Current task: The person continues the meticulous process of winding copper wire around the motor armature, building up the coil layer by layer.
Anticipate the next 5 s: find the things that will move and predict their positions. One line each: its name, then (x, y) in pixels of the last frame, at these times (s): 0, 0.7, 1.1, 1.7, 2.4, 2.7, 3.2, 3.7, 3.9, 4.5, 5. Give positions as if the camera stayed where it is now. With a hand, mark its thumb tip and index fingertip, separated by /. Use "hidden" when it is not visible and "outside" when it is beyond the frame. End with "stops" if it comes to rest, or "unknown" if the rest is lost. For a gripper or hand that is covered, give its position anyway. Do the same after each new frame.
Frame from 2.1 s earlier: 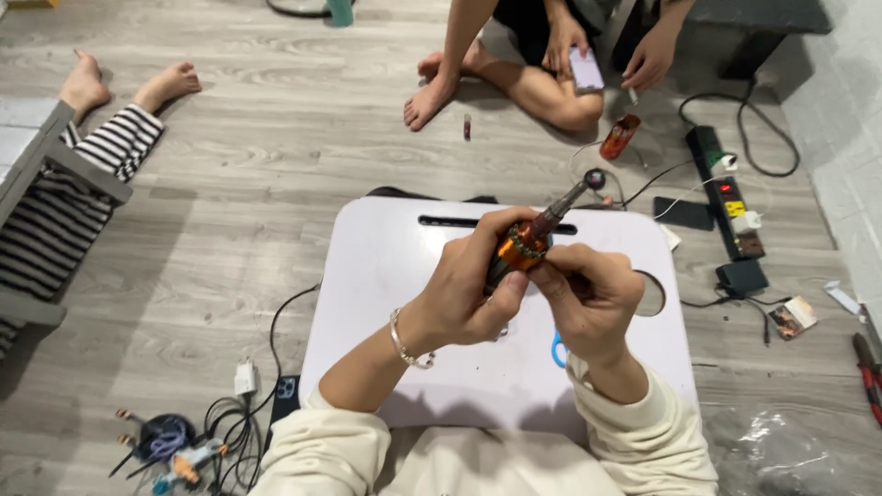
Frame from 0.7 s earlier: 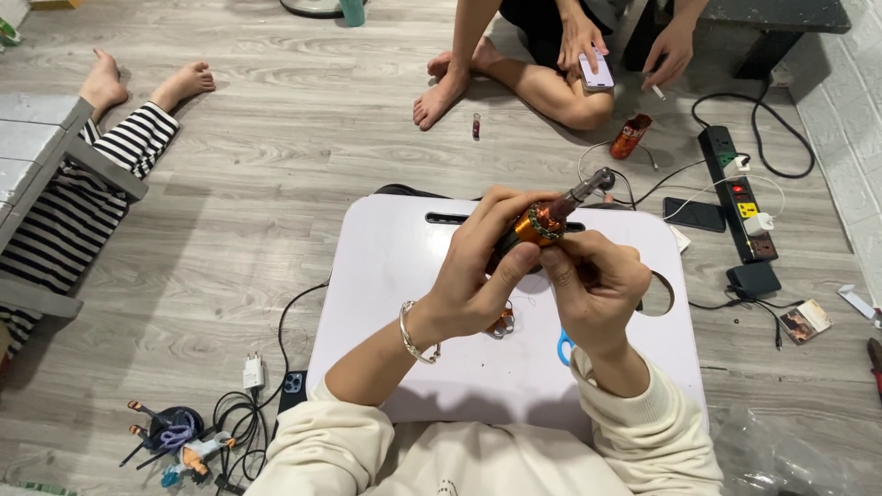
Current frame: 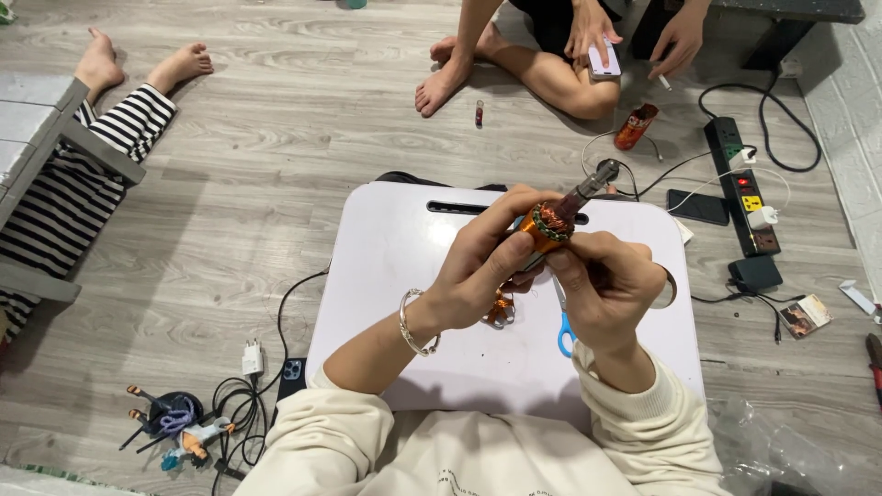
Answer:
motor armature with copper windings: (547, 226) (541, 229) (536, 233) (540, 232) (542, 229) (545, 232) (535, 245) (541, 245) (544, 240) (534, 243) (550, 239)
left hand: (523, 234)/(563, 194) (516, 237)/(550, 189) (526, 253)/(553, 194) (529, 257)/(558, 202) (527, 248)/(553, 185) (522, 246)/(553, 183) (520, 261)/(550, 200) (524, 266)/(558, 204) (520, 261)/(558, 195) (520, 266)/(553, 209) (525, 254)/(562, 189)
right hand: (556, 239)/(552, 257) (554, 244)/(548, 264) (554, 240)/(550, 260) (560, 244)/(552, 263) (553, 244)/(548, 258) (555, 245)/(547, 261) (549, 256)/(548, 274) (555, 258)/(552, 274) (558, 254)/(553, 268) (550, 256)/(545, 270) (559, 253)/(555, 264)

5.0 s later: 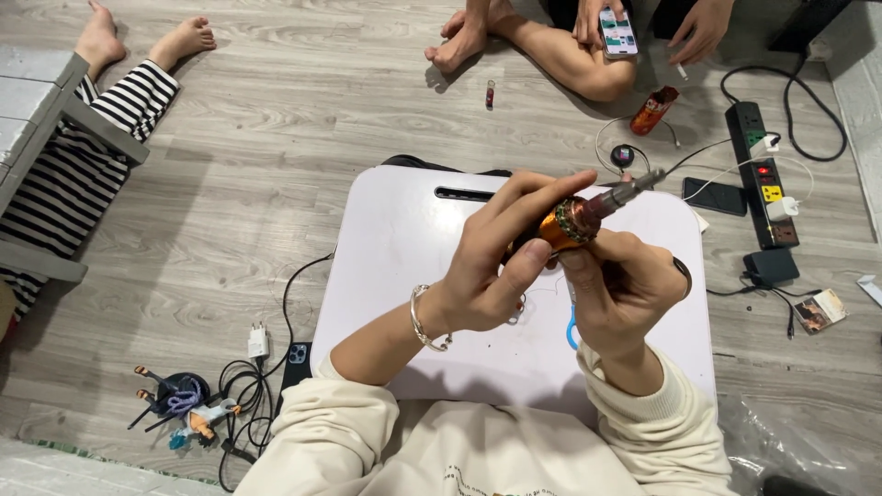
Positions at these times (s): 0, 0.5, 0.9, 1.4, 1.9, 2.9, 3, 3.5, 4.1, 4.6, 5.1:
motor armature with copper windings: (566, 226) (563, 223) (562, 224) (556, 227) (553, 226) (559, 220) (559, 220) (559, 225) (545, 238) stops
left hand: (540, 242)/(582, 173) (531, 230)/(580, 172) (547, 250)/(582, 177) (544, 249)/(578, 193) (539, 250)/(571, 193) (529, 232)/(567, 169) (529, 230)/(568, 167) (548, 252)/(573, 177) (535, 261)/(567, 199) (540, 259)/(574, 188) (531, 254)/(561, 195)
right hand: (575, 241)/(570, 252) (576, 243)/(571, 253) (574, 250)/(576, 244) (568, 251)/(571, 250) (564, 249)/(569, 247) (570, 240)/(565, 254) (568, 240)/(567, 255) (571, 247)/(567, 254) (560, 258)/(557, 264) (562, 252)/(557, 256) (557, 249)/(560, 269)

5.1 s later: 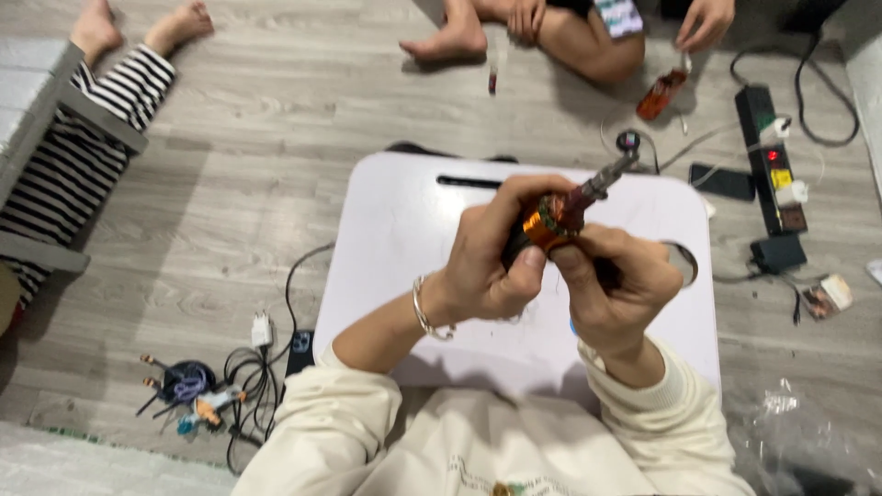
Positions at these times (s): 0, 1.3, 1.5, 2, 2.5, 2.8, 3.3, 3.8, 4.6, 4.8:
motor armature with copper windings: (551, 222) (555, 201) (554, 199) (555, 201) (555, 200) (553, 204) stops
left hand: (536, 245)/(567, 183) (540, 213)/(572, 151) (531, 211)/(566, 157) (518, 196)/(569, 156) (534, 215)/(571, 159) (520, 209)/(563, 151) (528, 214)/(564, 157) (519, 211)/(566, 160) (540, 233)/(579, 147) (538, 231)/(570, 151)
right hand: (563, 239)/(566, 260) (566, 211)/(556, 223) (564, 213)/(556, 224) (559, 221)/(557, 235) (559, 218)/(557, 243) (562, 223)/(561, 246) (566, 225)/(560, 243) (564, 224)/(559, 247) (571, 218)/(564, 235) (569, 219)/(563, 237)

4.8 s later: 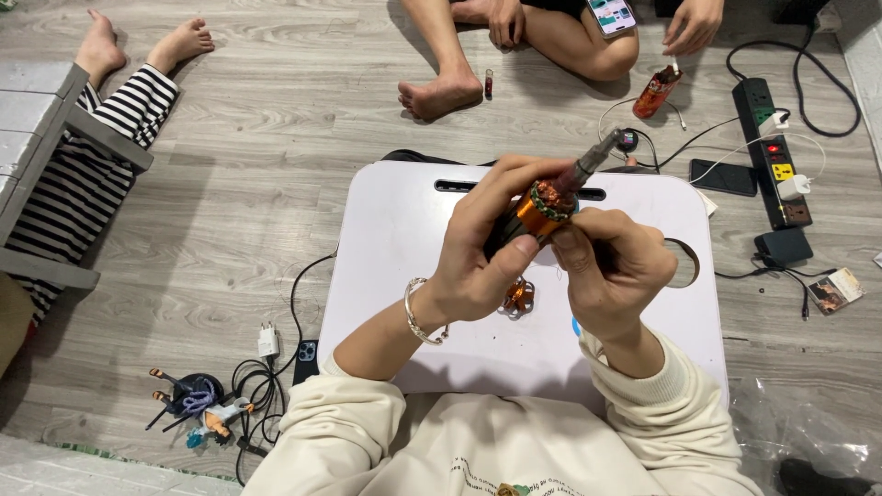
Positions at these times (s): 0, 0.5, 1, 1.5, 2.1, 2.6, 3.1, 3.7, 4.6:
motor armature with copper windings: (544, 209) (543, 207) (542, 207) (545, 211) (555, 210) (552, 211) (547, 221) (538, 230) (543, 219)
left hand: (533, 236)/(563, 156) (532, 227)/(569, 165) (529, 227)/(563, 160) (529, 232)/(564, 168) (541, 236)/(568, 159) (538, 243)/(569, 164) (528, 236)/(569, 178) (526, 259)/(558, 196) (529, 248)/(562, 179)
right hand: (566, 223)/(561, 241) (562, 221)/(557, 236) (559, 226)/(556, 243) (562, 229)/(558, 245) (566, 233)/(569, 223) (573, 236)/(574, 229) (568, 246)/(566, 246) (570, 246)/(566, 251) (570, 235)/(566, 243)

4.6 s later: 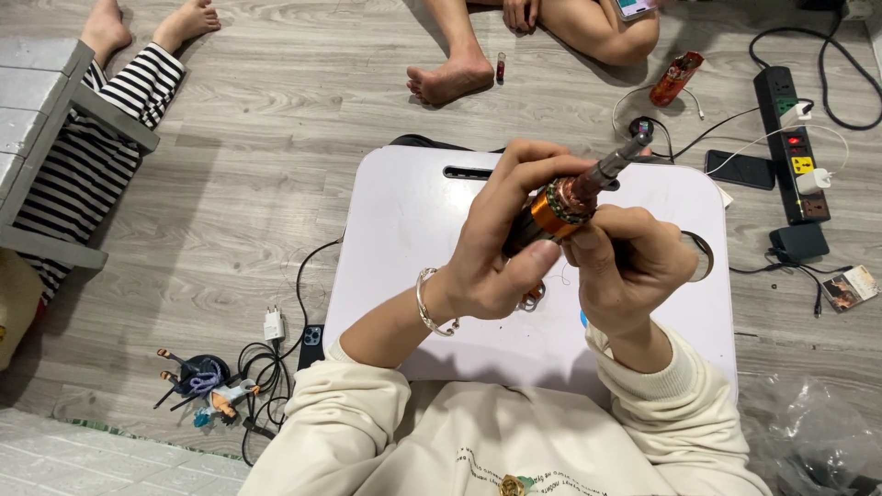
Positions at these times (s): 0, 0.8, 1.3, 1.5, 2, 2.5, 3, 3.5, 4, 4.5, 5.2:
motor armature with copper windings: (560, 209) (730, 259) (747, 293) (799, 308) (623, 283) (595, 270) (596, 273) (599, 282) (581, 267) (579, 274) (583, 283)
left hand: (546, 240)/(582, 168) (695, 275)/(753, 219) (770, 313)/(758, 336) (785, 342)/(778, 351) (609, 321)/(651, 241) (582, 326)/(628, 231) (578, 323)/(624, 242) (579, 325)/(626, 252) (575, 309)/(603, 226) (572, 310)/(604, 239) (562, 318)/(604, 245)
right hand: (587, 227)/(582, 235) (707, 269)/(741, 251) unknown

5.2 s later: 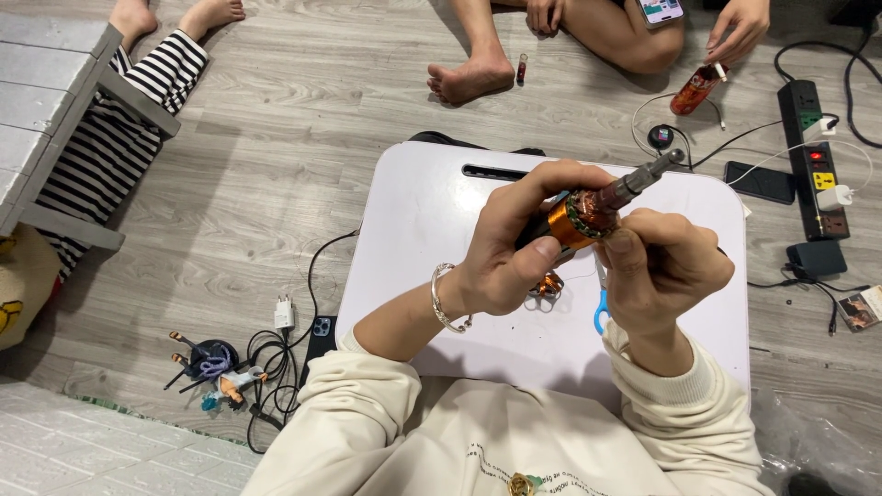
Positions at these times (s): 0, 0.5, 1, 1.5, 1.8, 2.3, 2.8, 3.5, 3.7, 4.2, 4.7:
motor armature with copper windings: (577, 222) (583, 206) (590, 202) (589, 198) (586, 200) (596, 193) (590, 193) (573, 211) (573, 210) (592, 192) (593, 196)
left hand: (554, 242)/(599, 180) (585, 235)/(614, 172) (568, 203)/(602, 155) (562, 200)/(600, 152) (571, 209)/(606, 151) (575, 210)/(611, 145) (577, 210)/(611, 141) (570, 232)/(606, 164) (572, 237)/(602, 166) (586, 212)/(609, 139) (593, 218)/(613, 147)
right hand: (620, 232)/(614, 237) (620, 224)/(616, 228) (609, 210)/(598, 229) (609, 214)/(600, 234) (607, 219)/(600, 239) (609, 213)/(603, 224) (603, 219)/(597, 229) (588, 224)/(584, 243) (591, 223)/(586, 243) (596, 215)/(595, 219) (586, 224)/(601, 222)

